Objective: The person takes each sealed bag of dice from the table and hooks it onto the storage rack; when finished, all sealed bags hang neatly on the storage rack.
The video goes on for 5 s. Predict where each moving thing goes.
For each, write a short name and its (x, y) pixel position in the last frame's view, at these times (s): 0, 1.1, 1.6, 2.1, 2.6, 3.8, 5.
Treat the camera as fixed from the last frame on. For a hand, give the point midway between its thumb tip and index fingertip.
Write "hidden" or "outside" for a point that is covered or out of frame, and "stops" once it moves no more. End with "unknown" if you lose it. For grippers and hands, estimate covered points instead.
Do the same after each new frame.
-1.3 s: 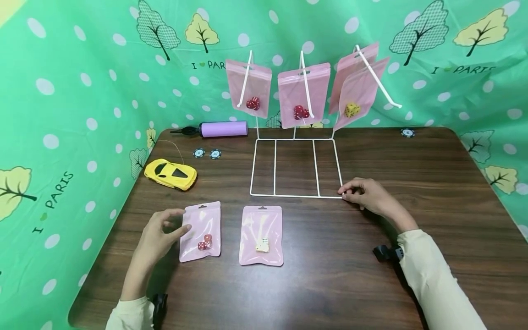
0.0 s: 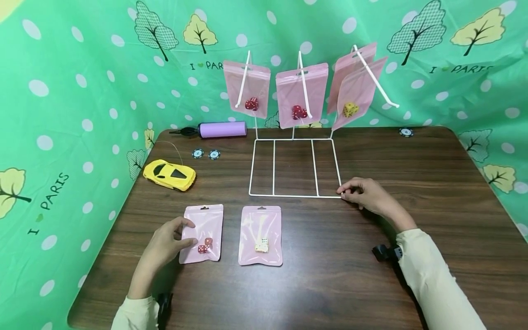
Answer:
pink sealed bag with red dice: (202, 234) (198, 223) (208, 182) (227, 161) (234, 143) (246, 107) (245, 96)
left hand: (201, 236) (199, 228) (207, 192) (223, 175) (233, 152) (247, 112) (227, 157)

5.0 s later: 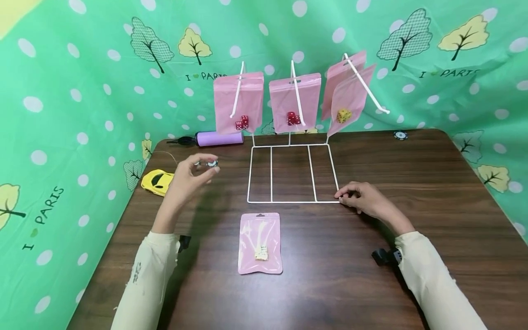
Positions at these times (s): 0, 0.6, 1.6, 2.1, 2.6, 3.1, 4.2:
pink sealed bag with yellow dice: (260, 243) (260, 243) (259, 242) (260, 241) (266, 247) (265, 252) (274, 223)
left hand: (224, 164) (226, 204) (248, 238) (258, 244) (261, 249) (263, 256) (269, 231)

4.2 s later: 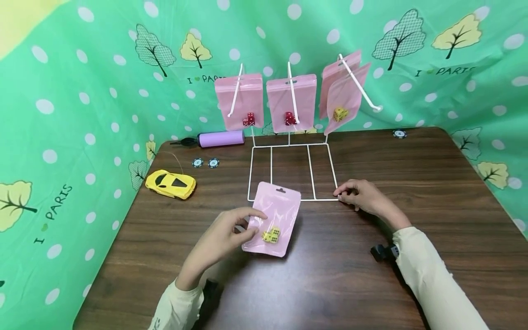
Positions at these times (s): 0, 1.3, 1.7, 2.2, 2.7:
pink sealed bag with yellow dice: (272, 219) (296, 161) (292, 145) (291, 120) (290, 108)
left hand: (268, 227) (289, 173) (289, 155) (289, 130) (282, 134)

